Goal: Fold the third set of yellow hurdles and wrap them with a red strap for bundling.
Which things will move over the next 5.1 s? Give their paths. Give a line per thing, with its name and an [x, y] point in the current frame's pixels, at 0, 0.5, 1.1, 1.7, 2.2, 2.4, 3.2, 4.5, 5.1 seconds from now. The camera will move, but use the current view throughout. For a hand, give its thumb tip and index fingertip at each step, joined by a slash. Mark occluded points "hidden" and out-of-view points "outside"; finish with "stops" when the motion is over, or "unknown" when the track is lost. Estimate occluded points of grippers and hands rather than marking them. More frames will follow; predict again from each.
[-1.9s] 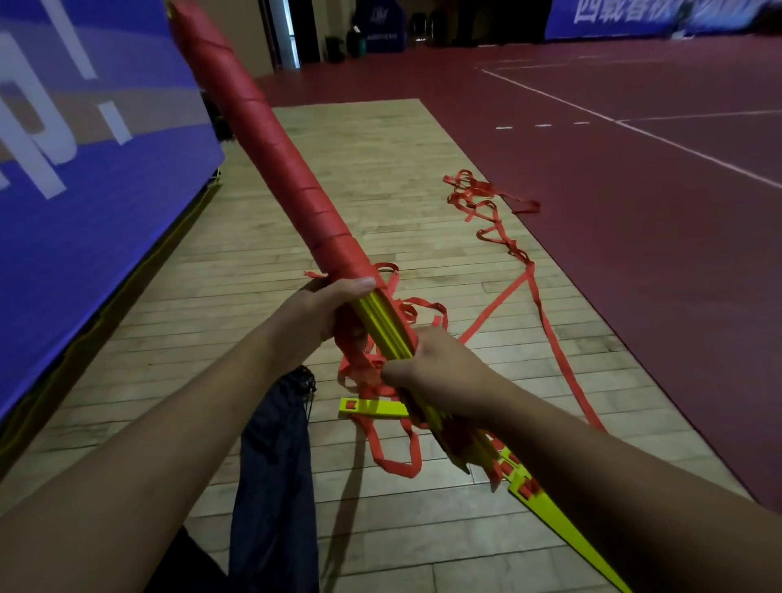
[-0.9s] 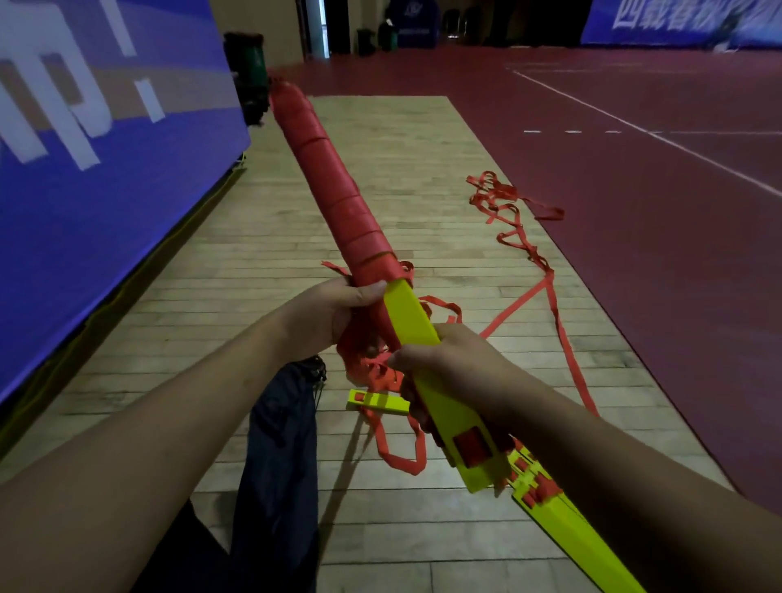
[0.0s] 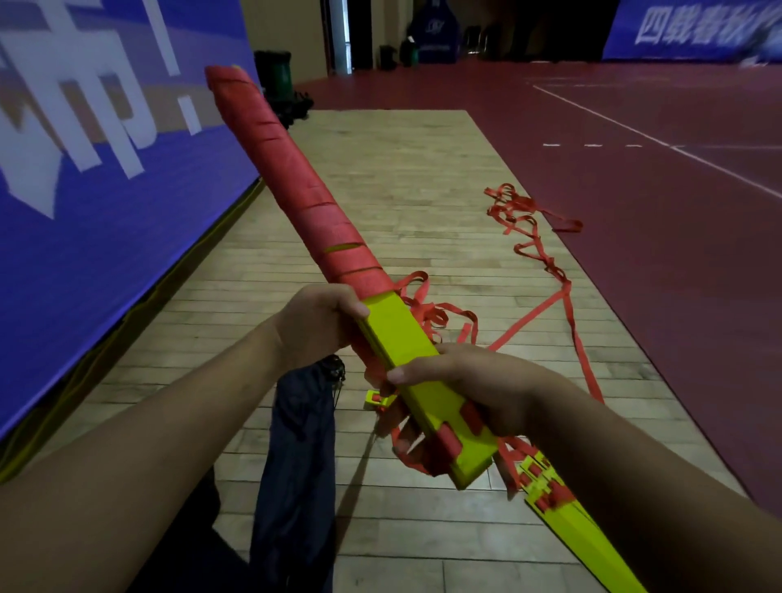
yellow hurdle bundle with red strap: [354, 271] [394, 260] [417, 264] [390, 240] [403, 253] [419, 238] [424, 249] [403, 275] [405, 264]
left hand: [375, 325]/[393, 312] [443, 283]/[433, 319] [436, 297]/[447, 292] [443, 283]/[435, 294] [426, 285]/[439, 289] [447, 276]/[437, 306] [439, 274]/[439, 308] [451, 302]/[434, 326] [422, 291]/[426, 322]
right hand: [386, 390]/[377, 396] [443, 348]/[456, 335] [434, 363]/[425, 355] [435, 323]/[457, 314] [408, 327]/[422, 344] [435, 324]/[467, 323] [426, 318]/[434, 339] [418, 350]/[438, 344] [405, 335]/[413, 349]

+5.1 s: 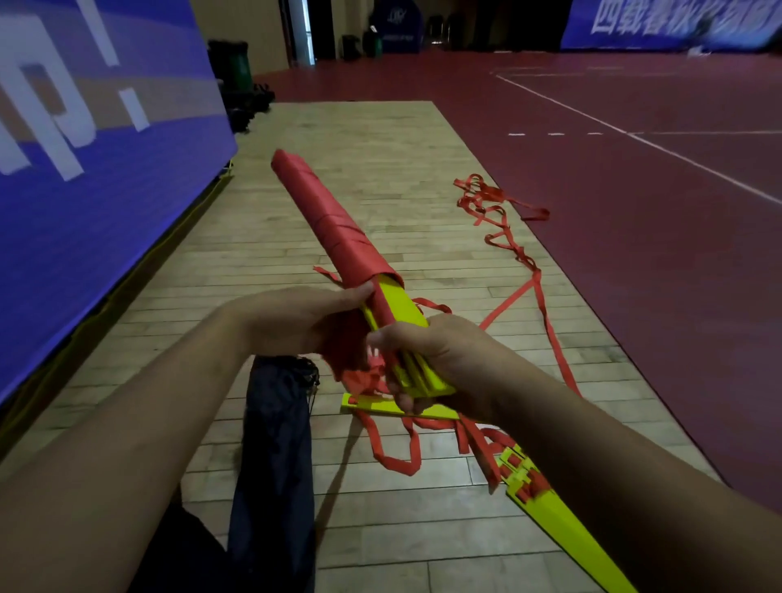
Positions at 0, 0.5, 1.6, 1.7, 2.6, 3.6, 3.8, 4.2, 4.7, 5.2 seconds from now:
yellow hurdle bundle with red strap: [364, 267] [359, 256] [347, 257] [353, 249] [372, 229] [496, 295] [496, 294] [494, 301] [492, 270] [494, 277]
left hand: [382, 296]/[392, 327] [413, 296]/[404, 304] [397, 283]/[394, 297] [401, 281]/[395, 285] [406, 303]/[392, 302] [498, 422]/[475, 403] [506, 413]/[499, 391] [476, 411]/[481, 411] [441, 452]/[454, 442] [515, 414]/[485, 430]
right hand: [367, 346]/[378, 359] [370, 345]/[400, 338] [367, 335]/[402, 318] [373, 338]/[380, 346] [349, 355]/[372, 343] [461, 287]/[466, 301] [485, 253]/[469, 272] [466, 288]/[467, 288] [466, 286]/[471, 287] [471, 238]/[489, 251]

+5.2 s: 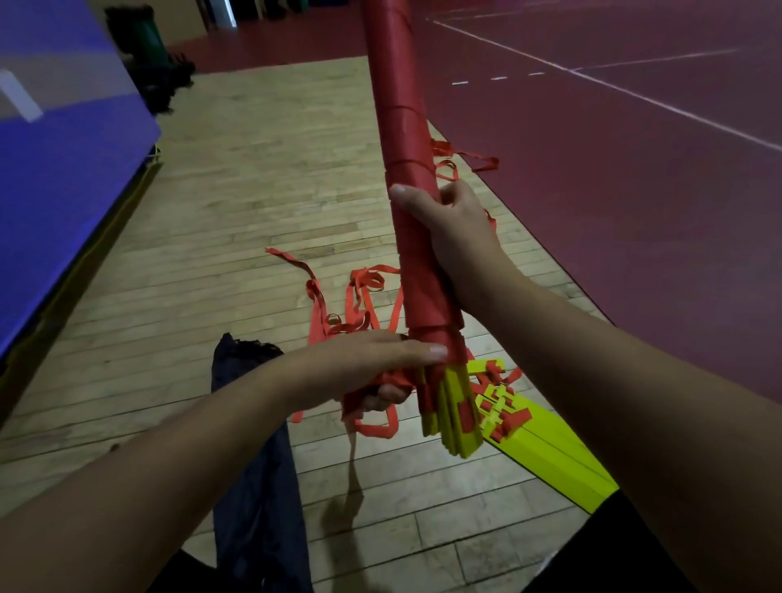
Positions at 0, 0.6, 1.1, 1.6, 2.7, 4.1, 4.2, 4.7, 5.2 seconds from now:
yellow hurdle bundle with red strap: [418, 226] [411, 278] [452, 223] [426, 270] [427, 234] [430, 245] [429, 250] [418, 214] [414, 253]
left hand: [453, 362]/[429, 383] [465, 442]/[454, 428] [462, 396]/[422, 397] [425, 417]/[434, 416] [436, 400]/[388, 419] [426, 407]/[438, 396] [417, 406]/[419, 404] [431, 391]/[405, 352] [408, 427]/[408, 424]
right hand: [389, 186]/[416, 200] [367, 227]/[367, 237] [430, 204]/[439, 216] [397, 229]/[398, 231] [398, 227]/[406, 231] [434, 160]/[399, 211] [424, 164]/[405, 213] [393, 187]/[405, 206] [396, 172]/[387, 230]

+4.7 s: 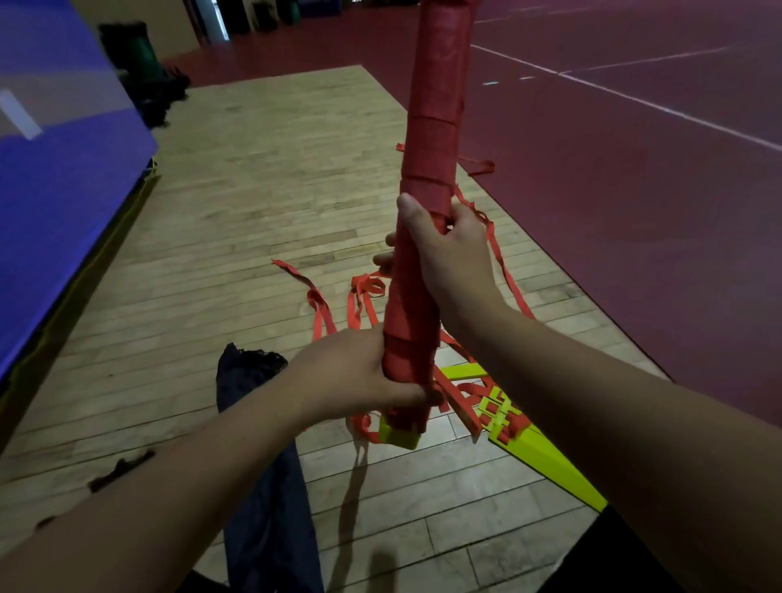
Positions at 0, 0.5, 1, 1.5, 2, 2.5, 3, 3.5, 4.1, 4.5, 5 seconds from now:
yellow hurdle bundle with red strap: [424, 220] [424, 258] [400, 228] [388, 237] [391, 262] [385, 243] [410, 297] [394, 276] [412, 288] [400, 290] [407, 304]
left hand: [444, 394]/[415, 356] [427, 429]/[422, 428] [416, 384]/[407, 363] [407, 392]/[377, 405] [407, 385]/[402, 390] [420, 363]/[402, 364] [404, 416]/[409, 391] [421, 376]/[415, 374] [426, 371]/[405, 371] [415, 401]/[423, 370] [433, 376]/[411, 377]
right hand: [399, 195]/[411, 212] [403, 180]/[395, 236] [384, 204]/[381, 224] [361, 246]/[368, 250] [371, 206]/[365, 233] [361, 207]/[357, 238] [371, 220]/[365, 240] [400, 200]/[365, 233] [377, 247]/[390, 247] [391, 200]/[373, 228] [380, 228]/[386, 245]

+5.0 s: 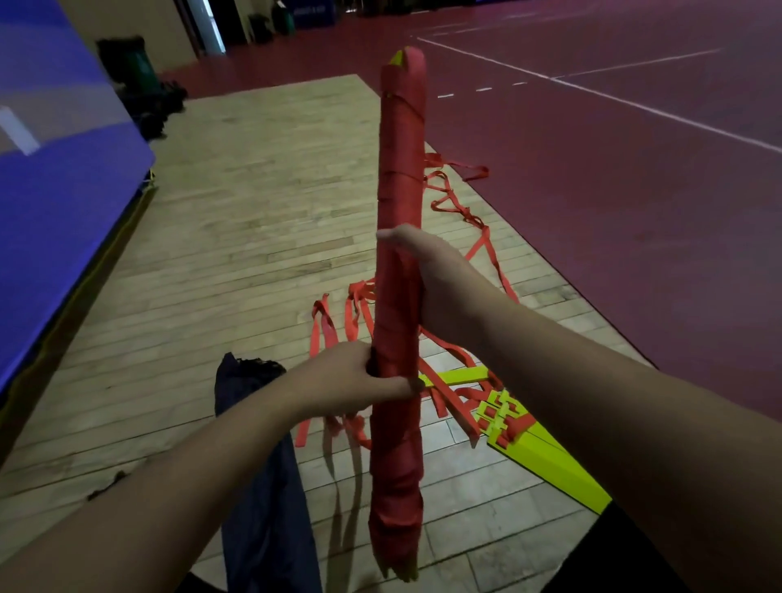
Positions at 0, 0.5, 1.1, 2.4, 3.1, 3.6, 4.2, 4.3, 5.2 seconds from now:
yellow hurdle bundle with red strap: [397, 312] [399, 327] [410, 338] [401, 338] [409, 350] [416, 345] [415, 344] [411, 338] [401, 321]
left hand: [424, 382]/[404, 383] [424, 379]/[411, 396] [437, 393]/[432, 374] [426, 365]/[404, 372] [435, 376]/[396, 373] [421, 370]/[422, 369] [439, 385]/[402, 372] [428, 379]/[405, 369] [431, 353]/[387, 341]
right hand: [369, 238]/[375, 254] [350, 259]/[355, 261] [374, 212]/[356, 256] [384, 226]/[384, 257] [397, 229]/[407, 266] [378, 227]/[361, 252] [401, 222]/[414, 257] [399, 221]/[402, 250] [387, 224]/[389, 251]

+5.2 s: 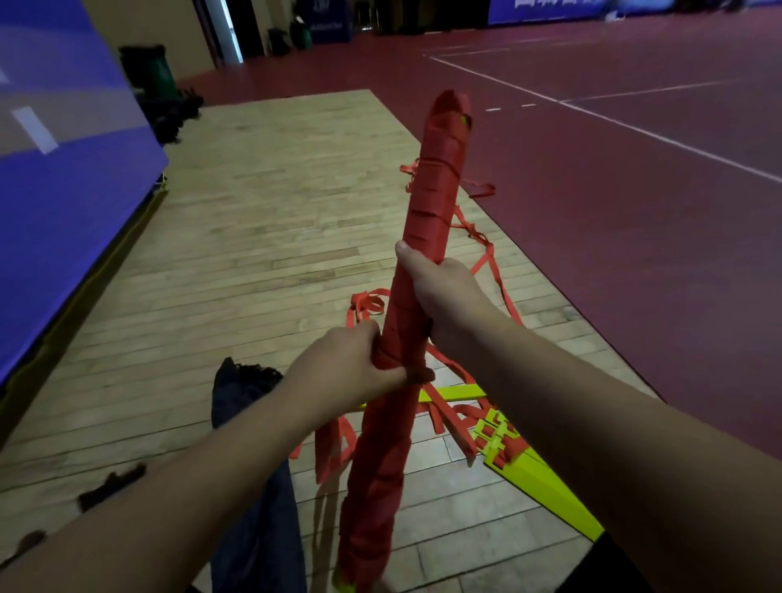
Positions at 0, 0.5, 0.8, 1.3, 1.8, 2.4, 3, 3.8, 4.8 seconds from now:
yellow hurdle bundle with red strap: [403, 336] [403, 329] [406, 322] [388, 318] [422, 349] [396, 351] [405, 359] [414, 317] [418, 287]
left hand: [432, 369]/[389, 356] [401, 373]/[407, 356] [392, 367]/[372, 368] [403, 359]/[399, 337] [412, 391]/[386, 375] [403, 345]/[394, 358] [394, 376]/[366, 380] [382, 364]/[383, 366] [410, 376]/[395, 387]
right hand: [394, 240]/[395, 266] [385, 222]/[365, 254] [374, 246]/[384, 260] [395, 216]/[377, 233] [443, 230]/[447, 253] [394, 261]/[385, 287] [419, 295]/[425, 301] [394, 259]/[403, 269] [386, 259]/[396, 270]

